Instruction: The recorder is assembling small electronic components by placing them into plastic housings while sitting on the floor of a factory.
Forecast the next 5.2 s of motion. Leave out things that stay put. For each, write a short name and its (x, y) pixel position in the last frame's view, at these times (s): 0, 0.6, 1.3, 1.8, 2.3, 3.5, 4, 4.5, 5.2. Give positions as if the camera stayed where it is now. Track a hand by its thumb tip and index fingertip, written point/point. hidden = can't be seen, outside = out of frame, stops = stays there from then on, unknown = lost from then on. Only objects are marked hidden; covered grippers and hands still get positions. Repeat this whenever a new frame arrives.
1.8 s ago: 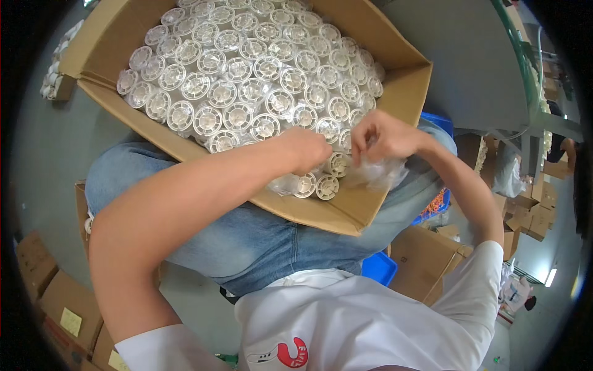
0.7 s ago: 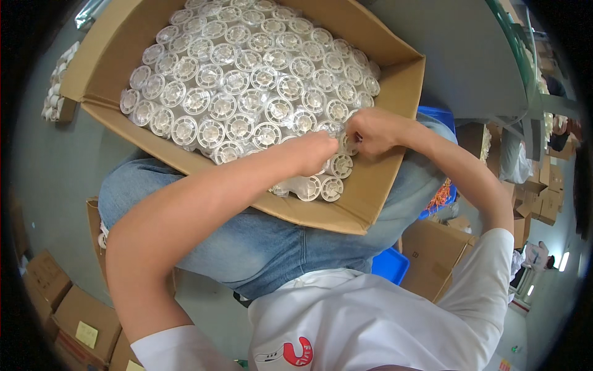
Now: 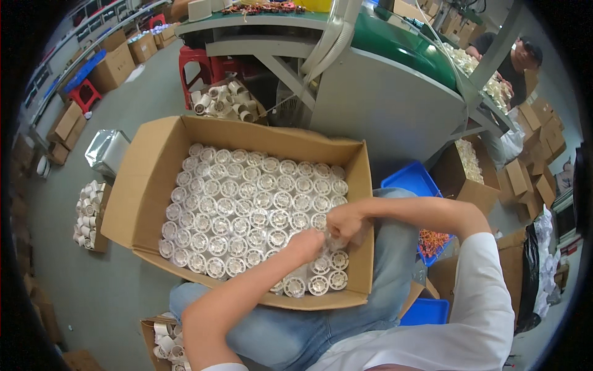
bunch of clear plastic bags: (348, 240) (356, 238) (350, 241) (357, 231) (350, 216) (350, 196) (349, 191) (343, 190) (343, 190)
bunch of clear plastic bags: (298, 272) (305, 270) (302, 263) (320, 253) (314, 255) (333, 222) (331, 216) (335, 248) (314, 212)
left hand: (316, 249)/(316, 245) (326, 242)/(321, 239) (321, 234)/(317, 229) (327, 232)/(327, 220) (323, 230)/(327, 225) (328, 218)/(324, 202) (324, 182)/(332, 191) (337, 232)/(340, 231) (315, 198)/(316, 197)
right hand: (350, 239)/(349, 237) (347, 236)/(339, 236) (347, 228)/(343, 224) (353, 219)/(353, 215) (345, 201)/(344, 197) (340, 195)/(338, 184) (343, 186)/(338, 184) (334, 176)/(329, 173) (339, 179)/(334, 174)

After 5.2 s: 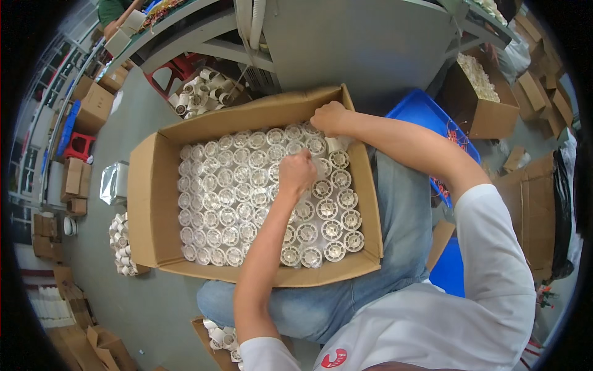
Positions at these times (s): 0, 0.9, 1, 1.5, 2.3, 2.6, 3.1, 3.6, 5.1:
bunch of clear plastic bags: (341, 141) (335, 137) (334, 136) (330, 133) (328, 144) (328, 141) (321, 146) stops
bunch of clear plastic bags: (313, 174) (325, 154) (325, 156) (313, 177) (292, 165) (294, 172) (289, 160) (284, 168) (287, 197)
left hand: (310, 160)/(311, 159) (315, 153)/(312, 148) (321, 143)/(317, 142) (322, 148)/(318, 145) (283, 145)/(276, 143) (299, 152)/(293, 152) (280, 139)/(281, 143) (271, 143)/(274, 149) (299, 187)/(295, 177)
right hand: (333, 131)/(327, 127) (323, 131)/(324, 130) (332, 131)/(329, 126) (321, 119)/(315, 115) (311, 136)/(303, 134) (309, 136)/(305, 133) (298, 138)/(297, 135) (295, 140)/(291, 138) (291, 145)/(292, 143)

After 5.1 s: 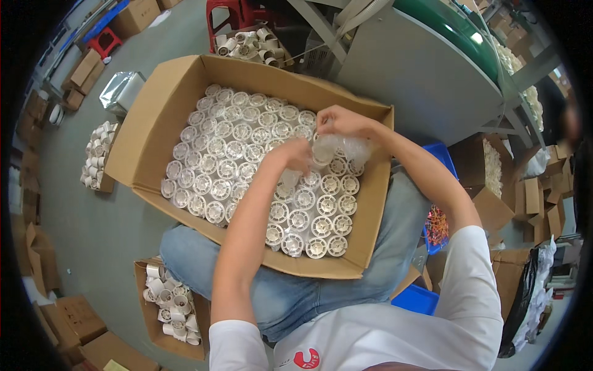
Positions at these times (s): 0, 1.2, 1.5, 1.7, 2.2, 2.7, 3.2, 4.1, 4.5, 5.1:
bunch of clear plastic bags: (345, 148) (352, 164) (349, 201) (347, 201) (332, 187) (346, 248) (341, 251) (325, 218) (319, 213) (313, 225)
bunch of clear plastic bags: (291, 178) (299, 191) (286, 184) (288, 216) (288, 236) (285, 233) (272, 228) (238, 227) (247, 242) (243, 202)
left hand: (307, 174)/(306, 164) (322, 158)/(317, 152) (291, 149)/(297, 143) (295, 198)/(302, 193) (301, 224)/(304, 222) (303, 228)/(304, 220) (303, 204)/(304, 197) (269, 240)/(270, 239) (258, 242)/(262, 239) (251, 173)/(254, 170)
right hand: (321, 132)/(322, 131) (332, 154)/(328, 151) (319, 204)/(310, 197) (320, 203)/(313, 200) (312, 185)/(310, 179) (317, 250)/(305, 247) (311, 255)/(302, 251) (292, 219)/(289, 214) (285, 218)/(276, 212) (284, 223)/(281, 220)

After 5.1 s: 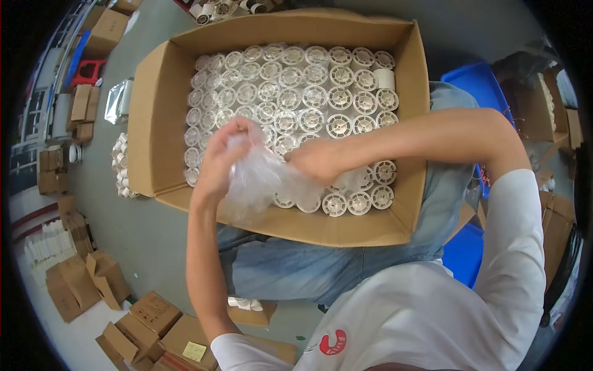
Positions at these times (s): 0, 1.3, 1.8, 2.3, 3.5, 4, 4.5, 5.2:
bunch of clear plastic bags: (350, 179) (348, 121) (335, 97) (343, 100) (334, 75) (335, 80) (335, 57) (316, 87)
bunch of clear plastic bags: (259, 182) (290, 172) (286, 158) (273, 153) (271, 148) (285, 130) (285, 124) (248, 128)
left hand: (259, 147)/(262, 141) (305, 153)/(306, 146) (292, 121)/(290, 117) (287, 123)/(280, 114) (282, 107)/(277, 101) (299, 105)/(289, 97) (293, 99)/(286, 95) (242, 86)/(235, 103)
right hand: (317, 183)/(314, 179) (323, 119)/(319, 118) (302, 88)/(292, 84) (321, 99)/(316, 92) (316, 60)/(302, 58) (322, 59)/(314, 58) (315, 39)/(312, 35) (300, 68)/(287, 65)

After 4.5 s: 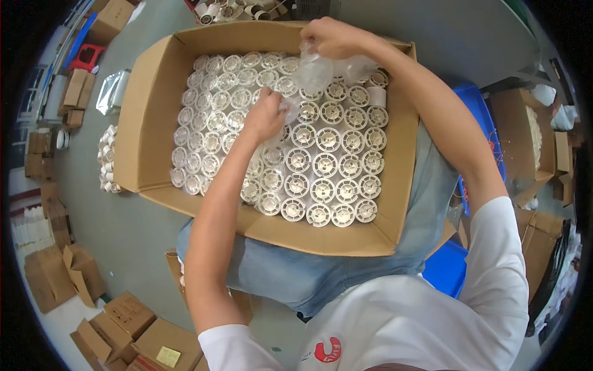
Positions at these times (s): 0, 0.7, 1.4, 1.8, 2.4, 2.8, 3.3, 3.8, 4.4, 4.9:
bunch of clear plastic bags: (332, 70) (310, 98) (310, 66) (308, 86) (313, 78) (328, 93) (307, 196) (309, 172) (293, 168) (272, 140)
bunch of clear plastic bags: (276, 132) (240, 132) (262, 183) (269, 173) (266, 174) (262, 173) (240, 181) (228, 197) (236, 195) (235, 206)
left hand: (286, 108)/(280, 103) (240, 89)/(230, 105) (276, 164)/(269, 156) (279, 158)/(274, 152) (278, 150)/(281, 137) (279, 134)/(280, 126) (259, 154)/(257, 150) (271, 220)/(269, 196) (271, 206)/(272, 201) (251, 194)/(249, 184)
right hand: (315, 51)/(312, 46) (297, 78)/(284, 73) (293, 42)/(284, 38) (296, 63)/(295, 61) (296, 59)/(294, 57) (292, 88)/(291, 83) (284, 184)/(282, 181) (270, 169)/(270, 161) (268, 161)/(263, 158) (238, 132)/(236, 131)

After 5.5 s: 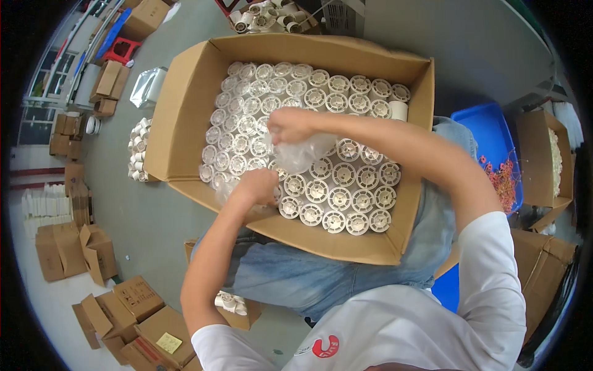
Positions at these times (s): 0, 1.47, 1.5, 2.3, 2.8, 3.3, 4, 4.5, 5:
bunch of clear plastic bags: (302, 152) (307, 118) (309, 123) (310, 90) (316, 106) (321, 126) (327, 89) (314, 71) (318, 95)
bunch of clear plastic bags: (237, 195) (239, 175) (241, 178) (244, 185) (247, 167) (244, 174) (256, 165) (239, 176) (224, 195)
left hand: (272, 203)/(268, 187) (245, 151)/(241, 143) (249, 154)/(245, 145) (251, 164)/(245, 157) (252, 134)/(248, 126) (257, 146)/(258, 142) (262, 138)/(258, 133) (248, 153)/(244, 148) (258, 203)/(254, 187)
right hand: (276, 143)/(277, 135) (279, 103)/(275, 94) (282, 109)/(277, 101) (282, 68)/(282, 62) (290, 93)/(290, 87) (303, 110)/(295, 105) (296, 76)/(295, 68) (283, 59)/(285, 53) (312, 78)/(308, 75)

